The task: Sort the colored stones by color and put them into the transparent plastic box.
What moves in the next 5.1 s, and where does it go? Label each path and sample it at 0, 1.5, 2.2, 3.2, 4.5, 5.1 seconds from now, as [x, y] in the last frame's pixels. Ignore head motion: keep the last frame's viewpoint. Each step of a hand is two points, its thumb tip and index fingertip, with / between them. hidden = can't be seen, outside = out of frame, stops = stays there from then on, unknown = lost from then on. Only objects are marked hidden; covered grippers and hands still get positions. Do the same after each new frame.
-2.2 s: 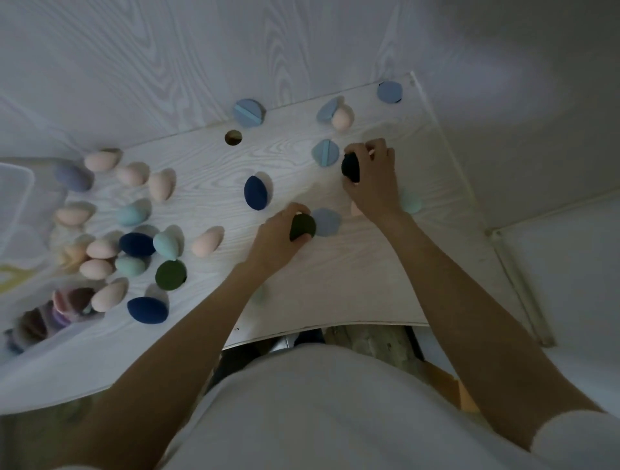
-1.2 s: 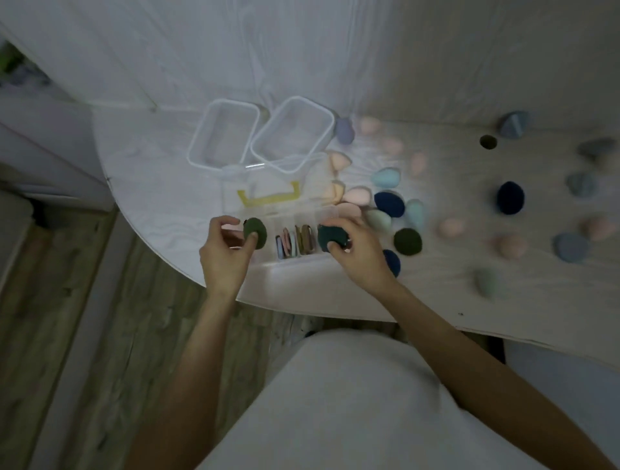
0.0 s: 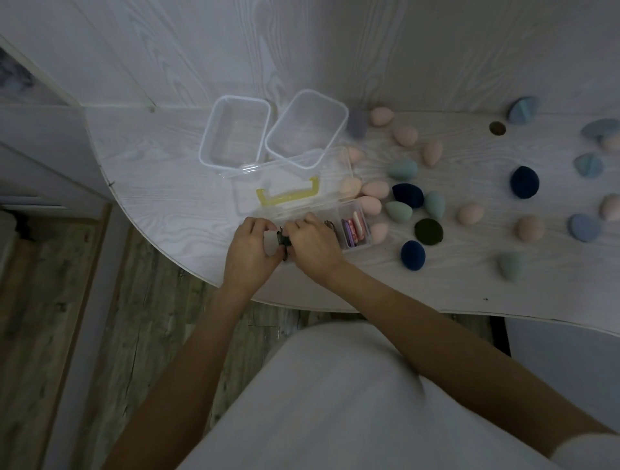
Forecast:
dark teal round puff: [285, 238] [294, 249] stops
light blue puff with ribbon: [589, 165] [589, 165] [581, 165] [590, 180] [348, 233] [318, 228]
left hand: [282, 249]/[274, 231] [451, 218]/[455, 205] [532, 134]/[544, 106] [550, 117]/[543, 109] [289, 242]/[286, 230] [290, 261]/[289, 240]
right hand: [291, 236]/[288, 226] [481, 236]/[470, 233] [593, 169]/[581, 160] [600, 181]/[595, 168] [352, 231]/[348, 217] [320, 226]/[317, 213]

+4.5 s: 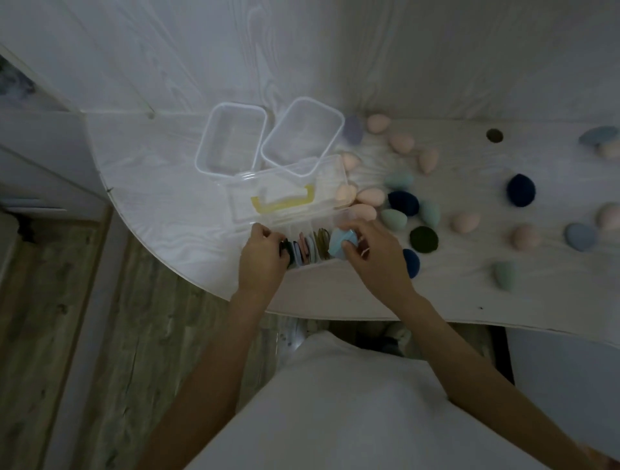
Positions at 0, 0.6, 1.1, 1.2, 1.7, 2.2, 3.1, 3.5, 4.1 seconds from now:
light blue puff with ribbon: [342, 242] [312, 238] [282, 251] [284, 249] hidden hidden hidden hidden hidden
blue teardrop puff: [599, 136] [599, 136] [599, 136] [599, 136] [599, 136] [599, 136] [599, 136] [599, 136] [599, 168]
blue round puff: [580, 235] [580, 235] [580, 235] [580, 235] [580, 235] [580, 235] [594, 231] [611, 217] hidden
left hand: [284, 250]/[281, 237] [284, 268]/[284, 247] [284, 267]/[281, 247] [285, 266]/[281, 245] [280, 257]/[272, 243] [285, 239]/[286, 232] [592, 205]/[590, 186] [581, 166]/[587, 148] [587, 173]/[584, 168]
right hand: [345, 240]/[341, 226] [313, 235]/[311, 222] [284, 248]/[290, 239] [280, 252]/[287, 237] [291, 243]/[293, 239] [305, 237]/[303, 240] [579, 245]/[582, 219] [602, 250]/[596, 223] outside

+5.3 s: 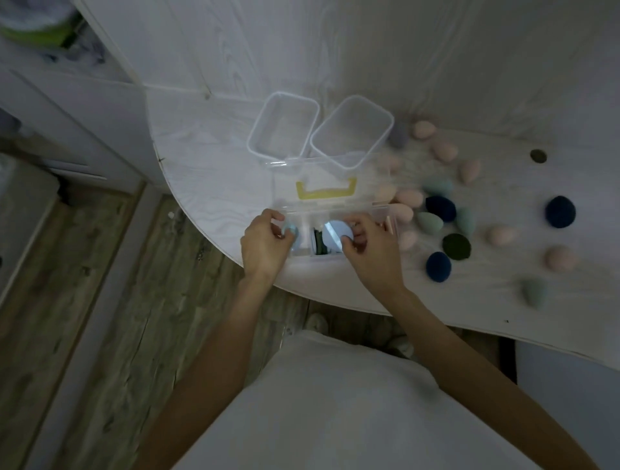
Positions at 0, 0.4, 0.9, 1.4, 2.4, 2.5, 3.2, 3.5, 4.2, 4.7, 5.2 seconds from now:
blue teardrop puff: [291, 236] [293, 235] [295, 238] hidden hidden [302, 246] stops
blue round puff: [336, 235] [338, 226] [316, 222] [298, 237] [307, 245] stops
blue puff with dark ribbon: outside outside outside outside outside outside outside outside outside [469, 234] [303, 241]
left hand: [291, 228]/[283, 220] [298, 235]/[292, 221] [301, 234]/[296, 228] [295, 245]/[296, 230] [397, 209]/[400, 208] [456, 213]/[454, 212] outside [615, 221]/[618, 194] [615, 228]/[614, 216] [348, 259]/[325, 234] [281, 257]/[274, 239]
right hand: [348, 235]/[347, 224] [344, 226]/[346, 211] [316, 222]/[320, 207] [304, 227]/[305, 221] [449, 269]/[441, 259] [498, 277]/[490, 266] outside outside outside [467, 245]/[459, 218] [305, 243]/[311, 236]

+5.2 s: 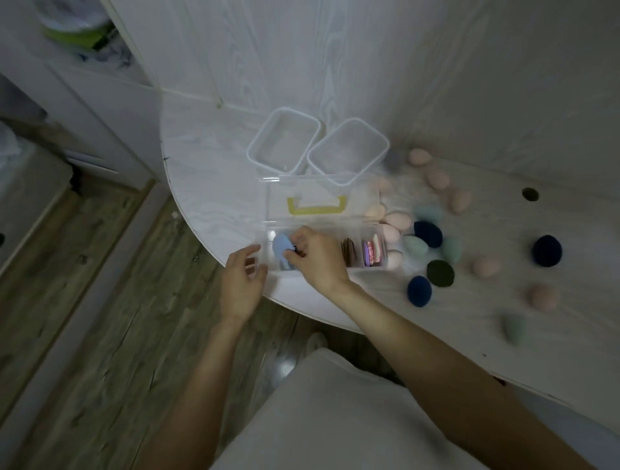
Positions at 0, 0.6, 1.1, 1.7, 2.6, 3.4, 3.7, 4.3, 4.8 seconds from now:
blue puff with dark ribbon: [284, 248] [260, 254] [267, 258] [263, 254] [263, 253] [266, 255] [266, 255] hidden hidden
olive green round puff: [440, 273] [440, 273] [439, 273] [378, 244] [271, 255] [271, 255] [271, 255] hidden hidden
clear box with yellow handle: [325, 249] [325, 249] [325, 249] [325, 249] [325, 249] [319, 253] [322, 251] [300, 249] [300, 240]
left hand: [261, 262]/[258, 244] [268, 259]/[258, 236] [268, 262]/[262, 240] [269, 260]/[269, 246] [264, 253]/[268, 243] [269, 201]/[258, 187] [255, 195]/[264, 201] [265, 250]/[236, 241] [310, 221]/[301, 198]
right hand: [284, 251]/[292, 245] [290, 240]/[290, 239] [443, 279]/[450, 271] [388, 251]/[395, 245] [275, 243]/[276, 246] [366, 222]/[384, 199] [390, 193]/[369, 209] [335, 261]/[343, 229] [372, 224]/[371, 208]

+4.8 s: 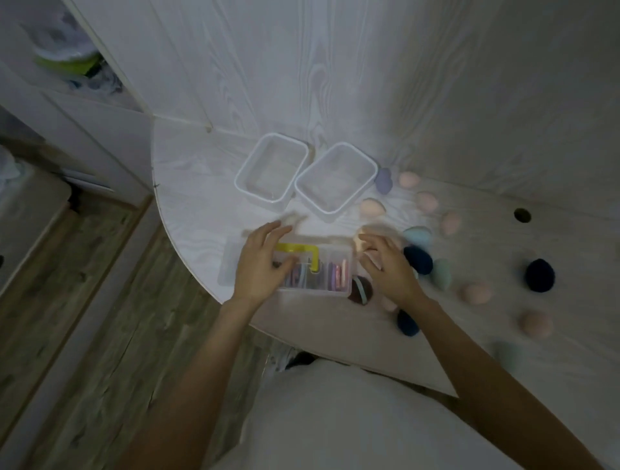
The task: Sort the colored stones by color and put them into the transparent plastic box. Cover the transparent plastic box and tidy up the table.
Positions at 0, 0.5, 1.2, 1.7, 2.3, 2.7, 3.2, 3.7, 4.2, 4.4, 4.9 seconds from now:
clear box with yellow handle: [289, 268] [290, 267] [250, 250] [229, 228] stops
white-rimmed plastic box: [336, 179] [336, 179] [343, 187] [336, 220] [335, 217] [315, 229] [292, 265] [308, 279] [300, 277] [286, 274] [291, 271]
left hand: [296, 253]/[288, 228] [323, 204]/[297, 183] [288, 262]/[274, 221] [300, 218]/[294, 213] [311, 228]/[312, 224] [282, 233]/[283, 220] [259, 265]/[262, 253] [246, 257]/[272, 261] [264, 295]/[253, 274] [240, 293]/[240, 266] [266, 282]/[246, 269]
right hand: [360, 254]/[359, 236] [334, 209]/[337, 179] [336, 220]/[337, 197] [346, 260]/[335, 238] [355, 215]/[353, 209] [335, 240]/[342, 233] [337, 248]/[333, 255] [322, 241]/[311, 247] [308, 220]/[297, 204] [308, 219]/[299, 198] [319, 239]/[311, 213]

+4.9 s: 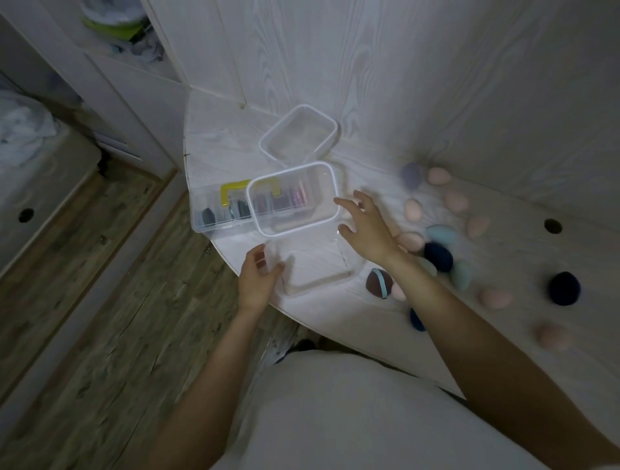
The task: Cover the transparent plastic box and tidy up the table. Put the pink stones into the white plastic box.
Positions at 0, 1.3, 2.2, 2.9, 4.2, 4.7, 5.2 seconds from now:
pink egg-shaped sponge: [398, 291] [326, 249] [289, 281] [283, 284] hidden hidden hidden
pink egg-shaped sponge: hidden hidden [353, 248] [297, 277] [310, 277] hidden hidden
pink egg-shaped sponge: [410, 241] [410, 241] [410, 241] [410, 241] [325, 270] [329, 272] [333, 263]
left hand: [283, 260]/[265, 245] [331, 258]/[336, 237] [288, 277]/[299, 274] [293, 288]/[294, 260] [309, 287]/[305, 266] [323, 283]/[328, 265] [324, 278]/[329, 261]
right hand: [341, 224]/[336, 198] [392, 257]/[392, 242] [353, 253]/[358, 241] [298, 268]/[307, 275] [337, 265]/[322, 262] [368, 233]/[367, 230] [401, 220]/[412, 201]

